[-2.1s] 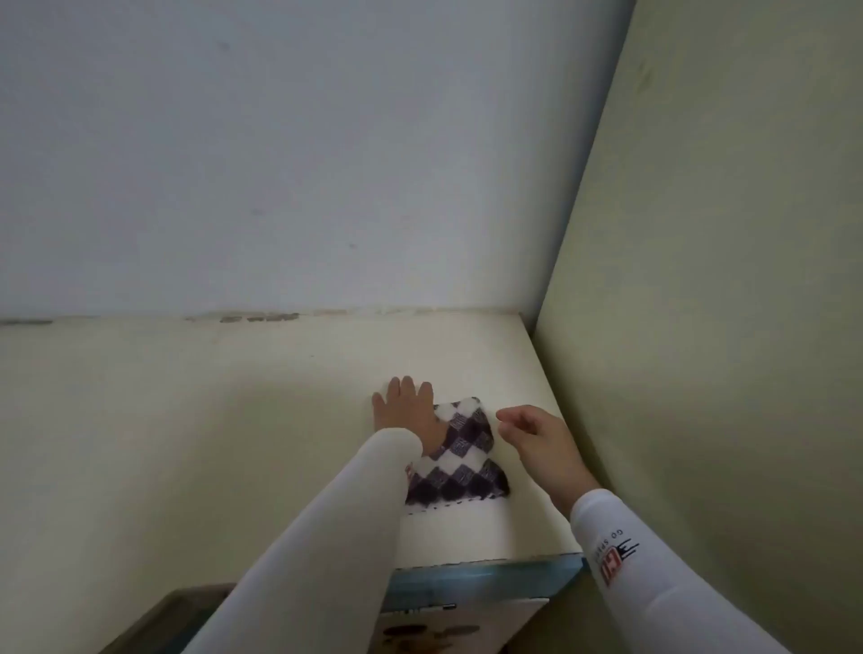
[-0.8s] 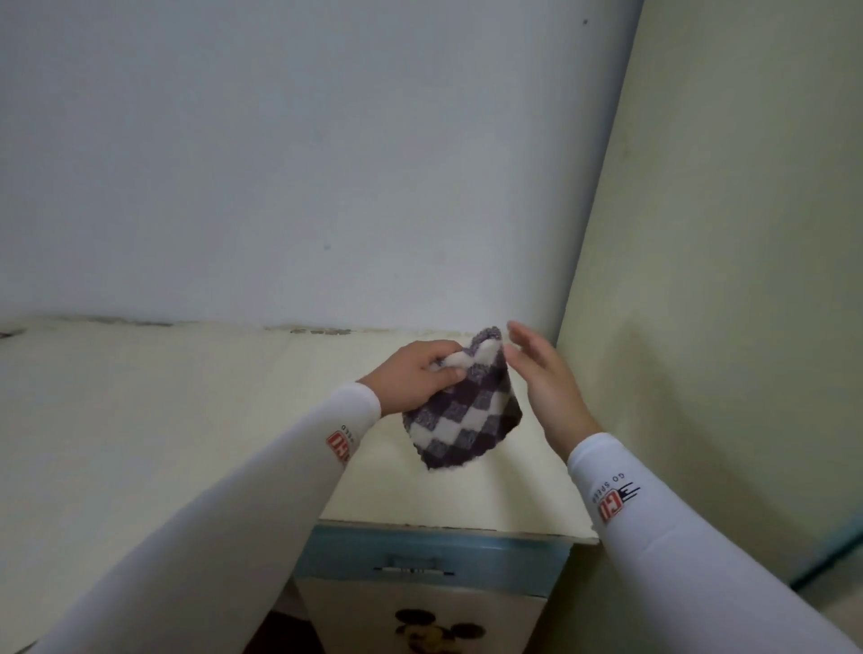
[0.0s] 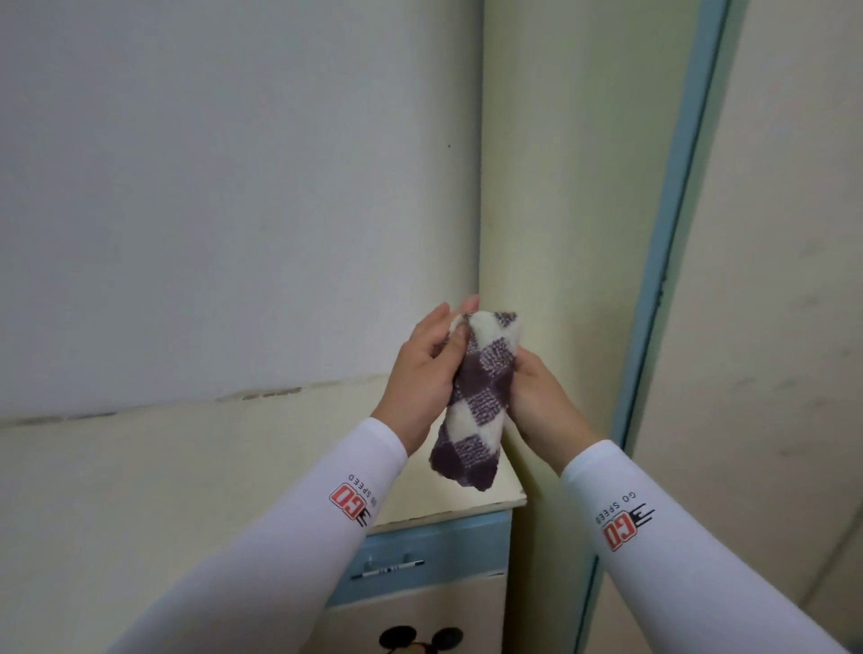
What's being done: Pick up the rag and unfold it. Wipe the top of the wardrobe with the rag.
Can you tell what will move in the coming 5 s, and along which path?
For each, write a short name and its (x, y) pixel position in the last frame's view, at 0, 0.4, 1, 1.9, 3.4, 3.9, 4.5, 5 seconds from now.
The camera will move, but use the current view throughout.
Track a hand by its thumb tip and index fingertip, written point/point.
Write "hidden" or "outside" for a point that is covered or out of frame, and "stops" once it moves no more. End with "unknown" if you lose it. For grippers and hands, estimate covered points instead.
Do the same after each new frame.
purple and white checkered rag: (476, 396) (552, 383) outside outside (819, 239) (841, 235) outside outside
left hand: (470, 319)/(485, 294) (540, 299)/(562, 303) (837, 247)/(843, 287) (775, 156)/(794, 170) (798, 216)/(740, 169) (836, 210)/(794, 138) outside outside
right hand: (463, 356)/(452, 341) (560, 322)/(565, 338) outside outside (850, 223)/outside (853, 201)/outside outside outside

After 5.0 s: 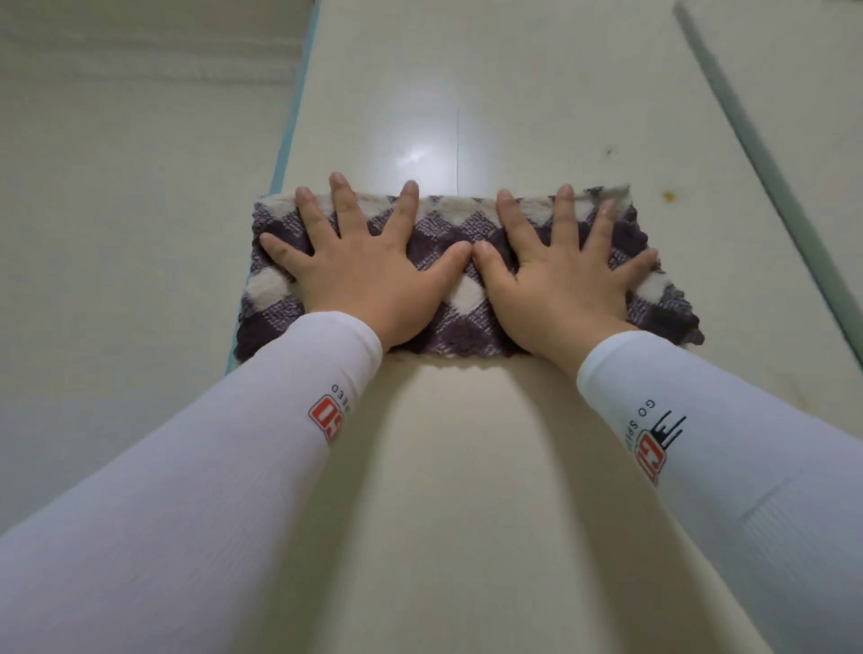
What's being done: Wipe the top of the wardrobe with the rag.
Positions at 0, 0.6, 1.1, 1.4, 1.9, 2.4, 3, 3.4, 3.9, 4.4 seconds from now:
purple and white checkered rag: (462, 275) (443, 135) (528, 119) (588, 116) (482, 104) (405, 108) (522, 89) (617, 97) (619, 167) (557, 196)
left hand: (465, 246)/(409, 176) (441, 104)/(401, 61) (530, 89)/(487, 51) (604, 91)/(557, 51) (483, 77)/(432, 39) (393, 81)/(348, 68) (543, 92)/(479, 41) (646, 83)/(577, 46) (637, 167)/(568, 103) (559, 196)/(490, 125)
right hand: (482, 242)/(506, 188) (454, 98)/(486, 45) (548, 88)/(560, 56) (613, 85)/(627, 55) (500, 69)/(522, 36) (401, 83)/(410, 53) (537, 74)/(557, 40) (640, 83)/(655, 54) (646, 152)/(668, 107) (575, 177)/(605, 125)

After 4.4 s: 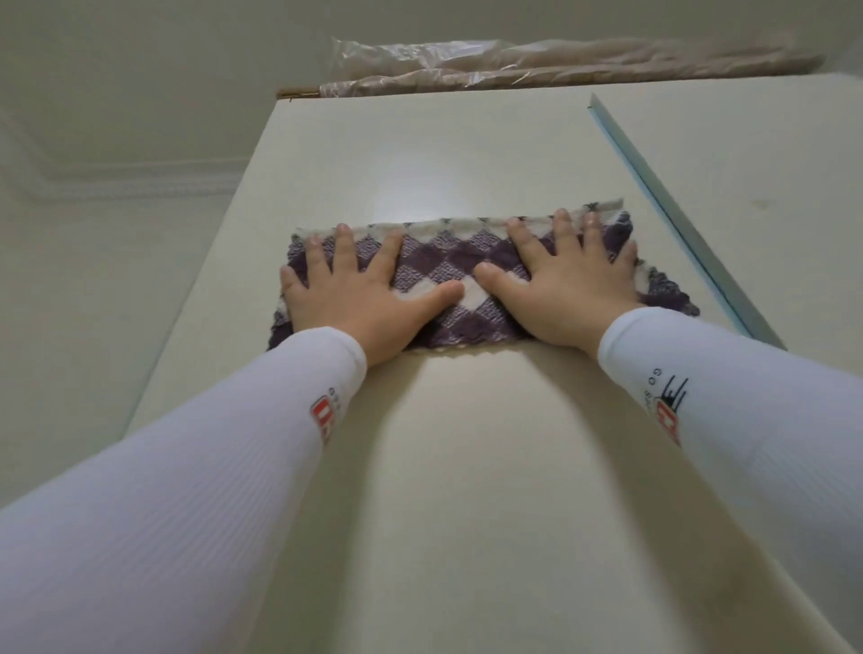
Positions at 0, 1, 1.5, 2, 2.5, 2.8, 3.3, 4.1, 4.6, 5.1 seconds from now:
purple and white checkered rag: (469, 283) (392, 361) (575, 345) (629, 463) (486, 503) (307, 550) outside (635, 624) outside hidden
left hand: (461, 285)/(398, 222) (384, 369)/(324, 287) (607, 331)/(503, 260) (648, 459)/(530, 344) (479, 500)/(384, 373) (297, 555)/(220, 424) outside/(179, 504) (633, 619)/(494, 450) outside unknown
right hand: (479, 264)/(512, 212) (410, 346)/(446, 273) (611, 331)/(627, 265) (667, 447)/(671, 351) (513, 481)/(553, 372) (331, 527)/(396, 403) (309, 646)/(366, 496) (667, 613)/(686, 467) outside unknown

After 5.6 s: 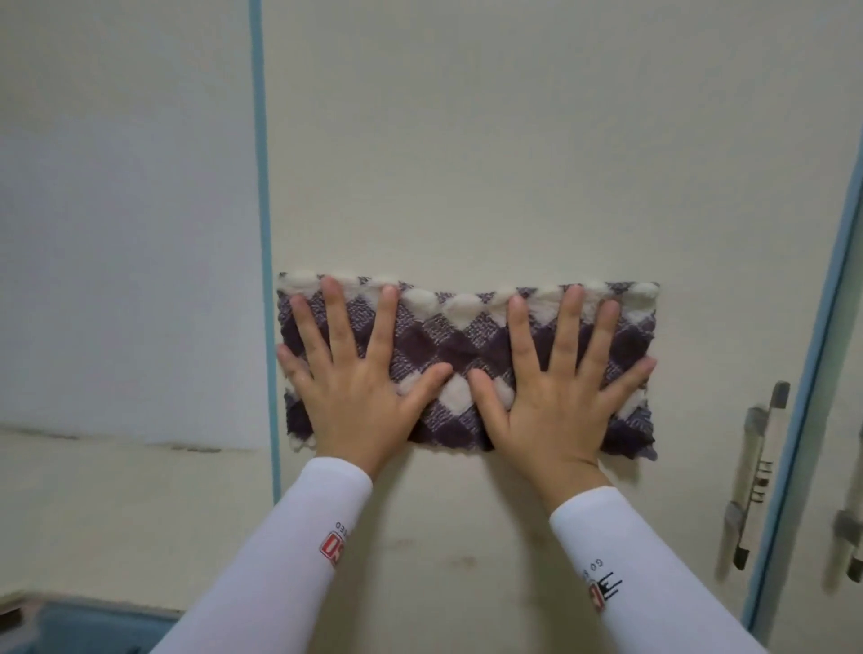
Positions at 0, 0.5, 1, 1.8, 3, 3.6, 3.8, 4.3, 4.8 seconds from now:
purple and white checkered rag: (467, 369) (438, 549) (442, 609) outside (458, 635) outside outside outside outside
left hand: (445, 357)/(384, 283) (428, 530)/(376, 457) (432, 588)/(379, 518) (565, 644)/(515, 564) (456, 639)/(410, 557) outside/(385, 633) outside/(373, 639) outside outside
right hand: (480, 359)/(525, 293) (456, 543)/(480, 485) (468, 596)/(482, 537) outside/(608, 601) (479, 636)/(500, 582) outside/(483, 625) outside/(468, 623) outside outside

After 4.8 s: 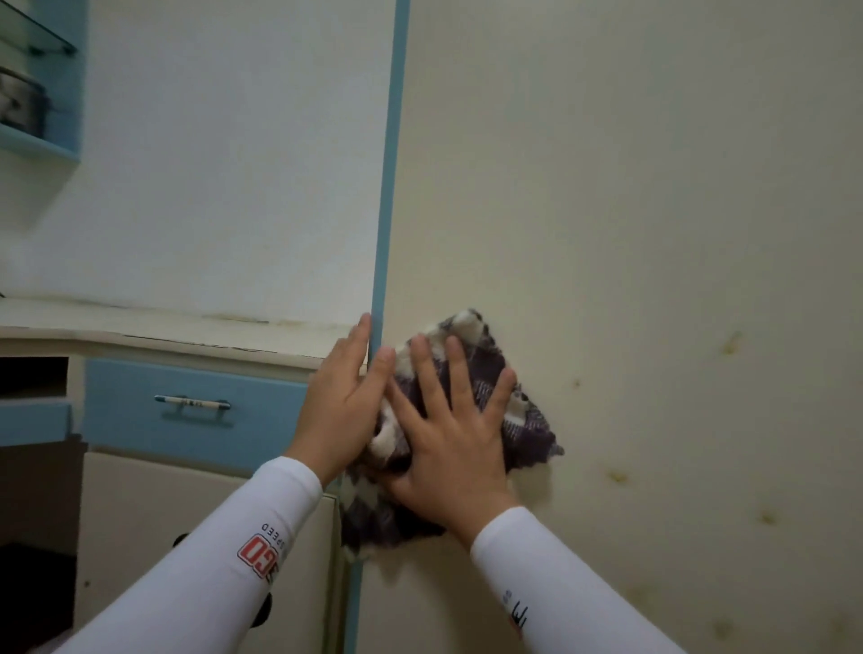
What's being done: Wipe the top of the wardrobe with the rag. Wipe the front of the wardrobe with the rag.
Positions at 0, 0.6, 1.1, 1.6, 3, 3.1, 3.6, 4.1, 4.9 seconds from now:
purple and white checkered rag: (442, 429) (615, 385) (814, 472) (597, 515) outside outside outside outside (419, 645)
left hand: (394, 344)/(368, 303) (434, 331)/(366, 307) (409, 337)/(370, 315) (391, 348)/(369, 314) (455, 481)/(358, 428) (454, 482)/(358, 430) (452, 481)/(357, 430) (450, 482)/(363, 432) (441, 592)/(358, 509)
right hand: (379, 457)/(389, 358) (566, 395)/(567, 305) (743, 433)/(795, 377) (514, 512)/(551, 423) (638, 653)/(624, 564) outside/(681, 565) outside/(752, 585) outside/(622, 623) outside/(351, 580)

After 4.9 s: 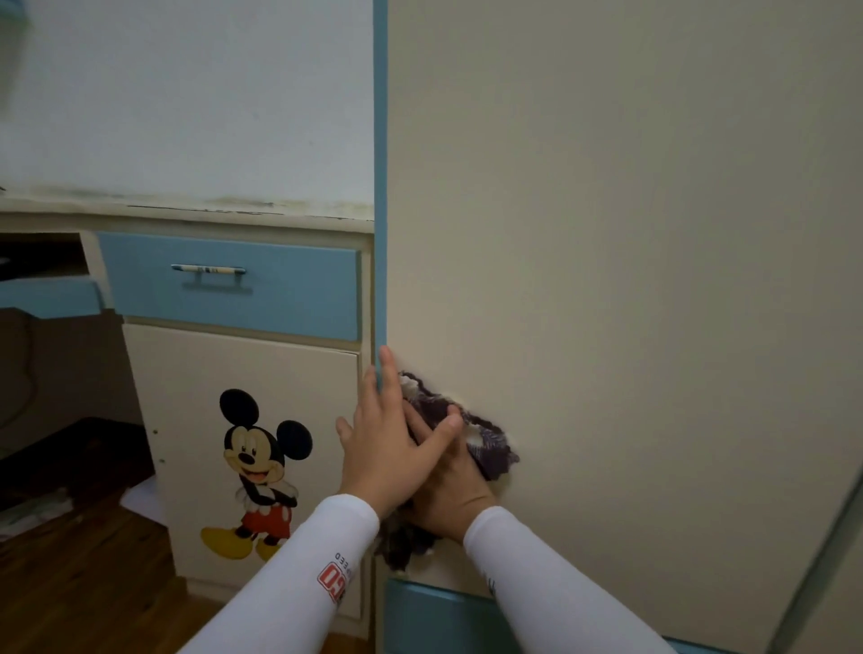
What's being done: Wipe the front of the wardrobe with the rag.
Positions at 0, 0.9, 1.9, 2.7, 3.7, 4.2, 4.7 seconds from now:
purple and white checkered rag: (440, 461) (570, 544) (737, 615) (592, 598) (424, 472) (619, 410) (801, 409)
left hand: (457, 411)/(376, 343) (494, 436)/(390, 393) (546, 459)/(439, 411) (464, 468)/(431, 424) (401, 496)/(385, 442) (576, 469)/(550, 399) (600, 474)/(559, 396)
right hand: (395, 479)/(377, 413) (561, 569)/(512, 514) (696, 614)/(699, 545) (562, 597)/(535, 535) (400, 483)/(378, 448) (554, 418)/(560, 359) (742, 385)/(802, 328)

